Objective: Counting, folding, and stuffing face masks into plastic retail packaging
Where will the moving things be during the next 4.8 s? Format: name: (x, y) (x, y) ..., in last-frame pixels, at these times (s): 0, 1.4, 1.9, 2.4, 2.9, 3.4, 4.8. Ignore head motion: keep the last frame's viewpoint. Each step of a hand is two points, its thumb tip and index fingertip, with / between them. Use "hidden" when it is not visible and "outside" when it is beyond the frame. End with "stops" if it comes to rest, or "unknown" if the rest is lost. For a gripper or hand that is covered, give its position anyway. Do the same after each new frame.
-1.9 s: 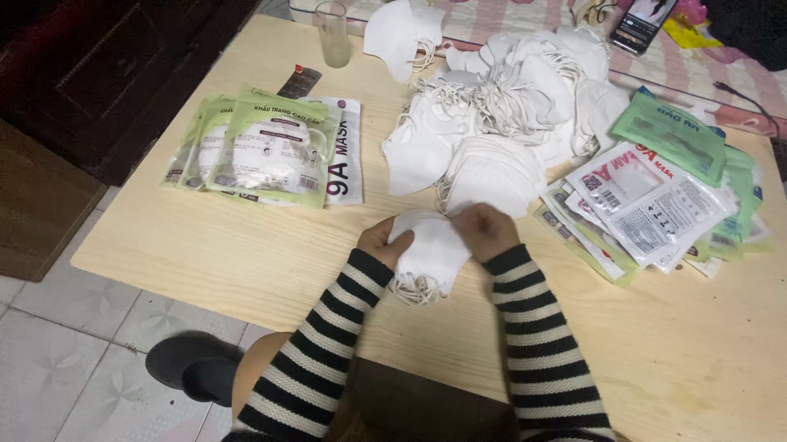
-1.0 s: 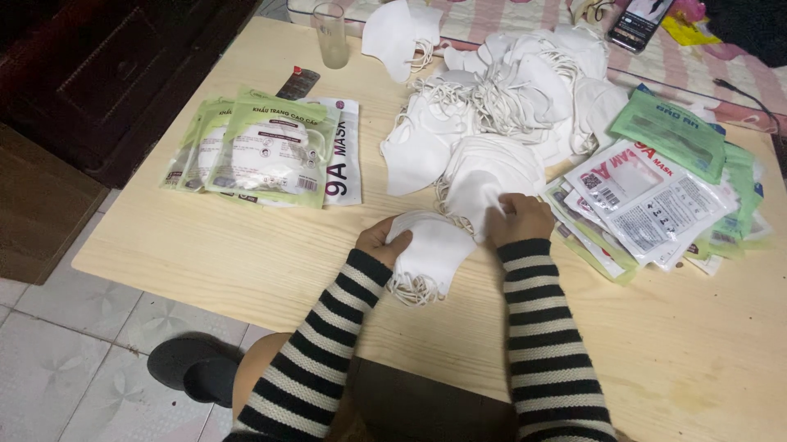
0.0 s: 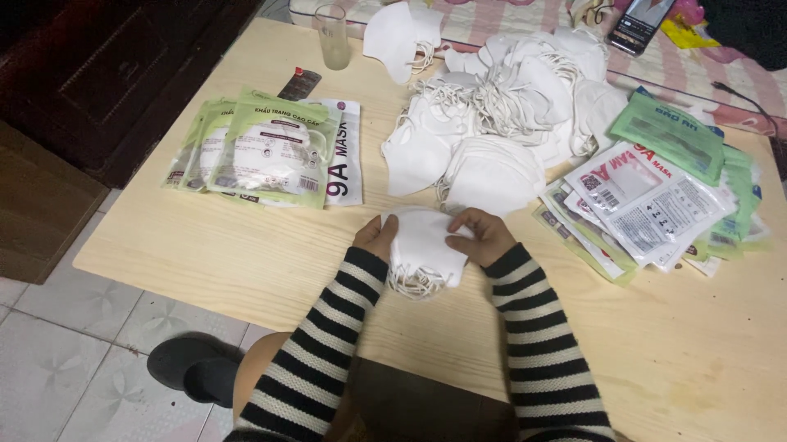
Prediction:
thick stack of white face masks: (422, 253) (425, 251) (429, 250) (437, 260) (446, 279) (452, 260) (446, 284)
left hand: (392, 215)/(399, 218) (404, 219)/(404, 222) (406, 225)/(399, 212) (417, 236)/(405, 206) (433, 245)/(436, 238) (420, 222)/(434, 222) (447, 271)/(449, 250)

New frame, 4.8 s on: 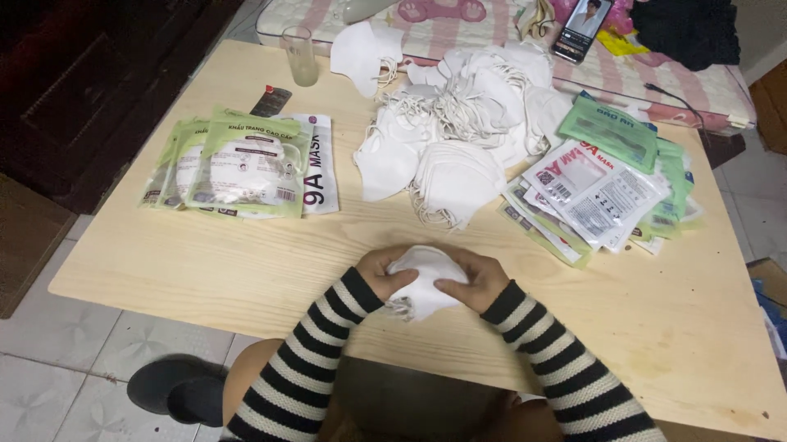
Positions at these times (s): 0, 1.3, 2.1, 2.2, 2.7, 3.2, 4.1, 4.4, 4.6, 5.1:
thick stack of white face masks: (422, 281) (407, 301) (412, 301) stops
left hand: (422, 268)/(422, 250) (390, 230)/(407, 245) (392, 233)/(408, 252) (392, 234)/(408, 253) (392, 232)/(408, 251) (394, 232)/(410, 250) (398, 236)/(413, 259) (403, 232)/(402, 246) (404, 230)/(400, 243) (400, 235)/(406, 264)
right hand: (426, 283)/(436, 242) (424, 300)/(423, 277) (435, 292)/(428, 262) (432, 296)/(422, 278) (437, 295)/(427, 269) (426, 305)/(423, 272) (427, 305)/(421, 283) (427, 303)/(422, 284) (437, 291)/(430, 267) (431, 299)/(430, 268)

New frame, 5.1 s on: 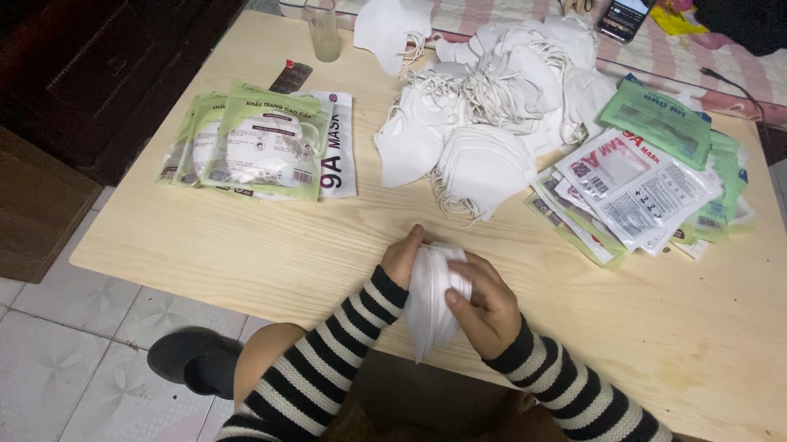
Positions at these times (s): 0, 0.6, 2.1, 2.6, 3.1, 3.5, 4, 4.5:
thick stack of white face masks: (434, 295) (433, 294) (453, 244) (397, 206) (352, 179) (329, 173) (440, 224) (500, 290)
white 9A MASK plastic bag: (636, 188) (636, 188) (636, 188) (635, 181) (630, 180) (466, 259) (428, 292) (428, 292)
left hand: (419, 223)/(425, 254) (419, 222)/(434, 249) (454, 250)/(440, 228) (414, 225)/(406, 214) (372, 201)/(369, 190) (355, 188)/(347, 183) (439, 259)/(433, 235) (470, 307)/(463, 276)
right hand: (451, 294)/(451, 261) (450, 295)/(447, 261) (467, 270)/(472, 247) (610, 238)/(617, 216) (612, 231)/(615, 231) (402, 262)/(401, 240) (512, 228)/(477, 215) (505, 282)/(502, 267)

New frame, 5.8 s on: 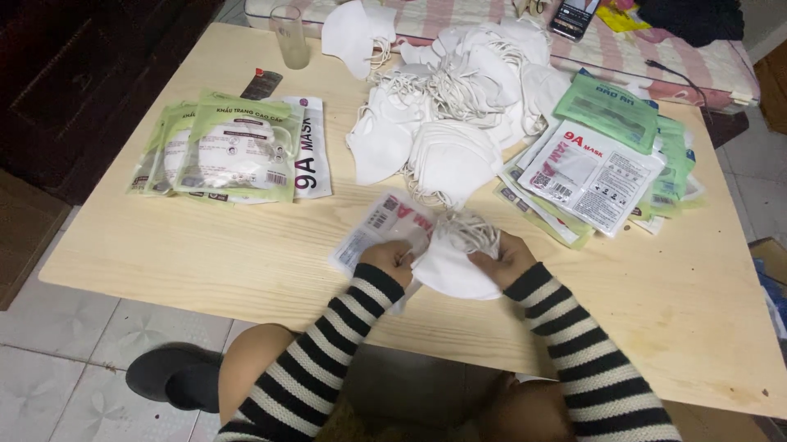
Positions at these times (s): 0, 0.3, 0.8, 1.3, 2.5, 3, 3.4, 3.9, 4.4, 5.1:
thick stack of white face masks: (459, 258) (453, 271) (437, 262) (418, 243) hidden hidden hidden hidden hidden hidden
white 9A MASK plastic bag: (385, 236) (378, 233) (390, 233) (399, 238) (252, 219) (237, 147) (226, 139) stops
small stack of white face masks: hidden hidden hidden hidden hidden hidden hidden hidden (454, 163) (448, 232)
left hand: (415, 255)/(409, 264) (417, 258)/(412, 259) (423, 267)/(416, 268) (438, 277)/(424, 271) (246, 254)/(226, 241) (230, 179)/(249, 148) (266, 182)/(273, 151) (399, 212)/(404, 202) (384, 196)/(388, 196) (394, 197)/(404, 191)
right hand: (470, 254)/(469, 237) (461, 267)/(463, 247) (428, 258)/(439, 241) (431, 285)/(436, 257) (389, 252)/(382, 237) unknown

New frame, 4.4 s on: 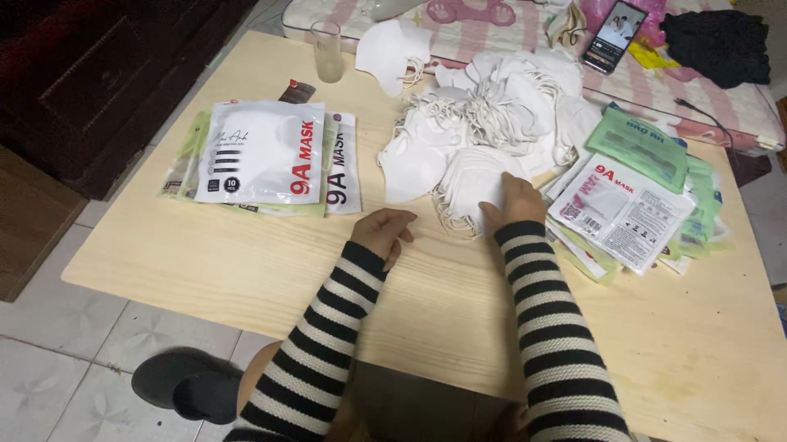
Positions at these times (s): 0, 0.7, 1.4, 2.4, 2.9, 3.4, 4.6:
small stack of white face masks: (477, 187) (473, 257) (467, 267) (445, 268) (439, 262) (428, 254) (426, 250)
left hand: (410, 216)/(413, 216) (423, 220)/(432, 213) (435, 241)/(440, 240) (432, 241)/(437, 235) (423, 232)/(425, 226) (412, 228)/(415, 223) (410, 224)/(416, 217)
right hand: (483, 205)/(506, 173) (501, 236)/(503, 227) (517, 245)/(519, 235) (487, 234)/(487, 230) (480, 190)/(494, 171) (499, 201)/(507, 196) (474, 205)/(479, 195)

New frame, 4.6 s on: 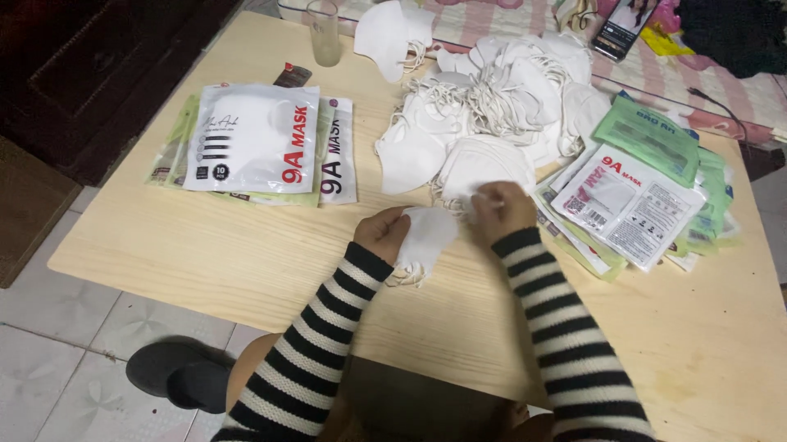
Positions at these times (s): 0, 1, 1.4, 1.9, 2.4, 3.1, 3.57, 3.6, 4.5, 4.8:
small stack of white face masks: (424, 243) (419, 250) (428, 259) (420, 256) (430, 265) (431, 265) (420, 261) (420, 261) (415, 255) (412, 254)
fanned pile of white face masks: (483, 172) (482, 236) (480, 235) (487, 238) stops
white face mask: hidden hidden (485, 230) (505, 229) (443, 263) hidden hidden hidden hidden hidden
white face mask: hidden hidden hidden hidden hidden (480, 236) (480, 236) (480, 236) (494, 240) (475, 260)
left hand: (408, 216)/(414, 209) (401, 217)/(407, 210) (411, 226)/(416, 222) (405, 224)/(410, 220) (417, 229)/(423, 224) (419, 233)/(421, 222) (411, 228)/(412, 219) (410, 227)/(412, 219) (401, 225)/(405, 217) (402, 223)/(408, 215)
right hand: (475, 196)/(480, 187) (490, 245)/(506, 206) (490, 249)/(501, 221) (515, 230)/(532, 200) (452, 254)/(456, 239) (482, 239)/(503, 210) (491, 237)/(503, 217) (491, 236)/(501, 219) (514, 222)/(519, 215) (488, 240)/(487, 220)

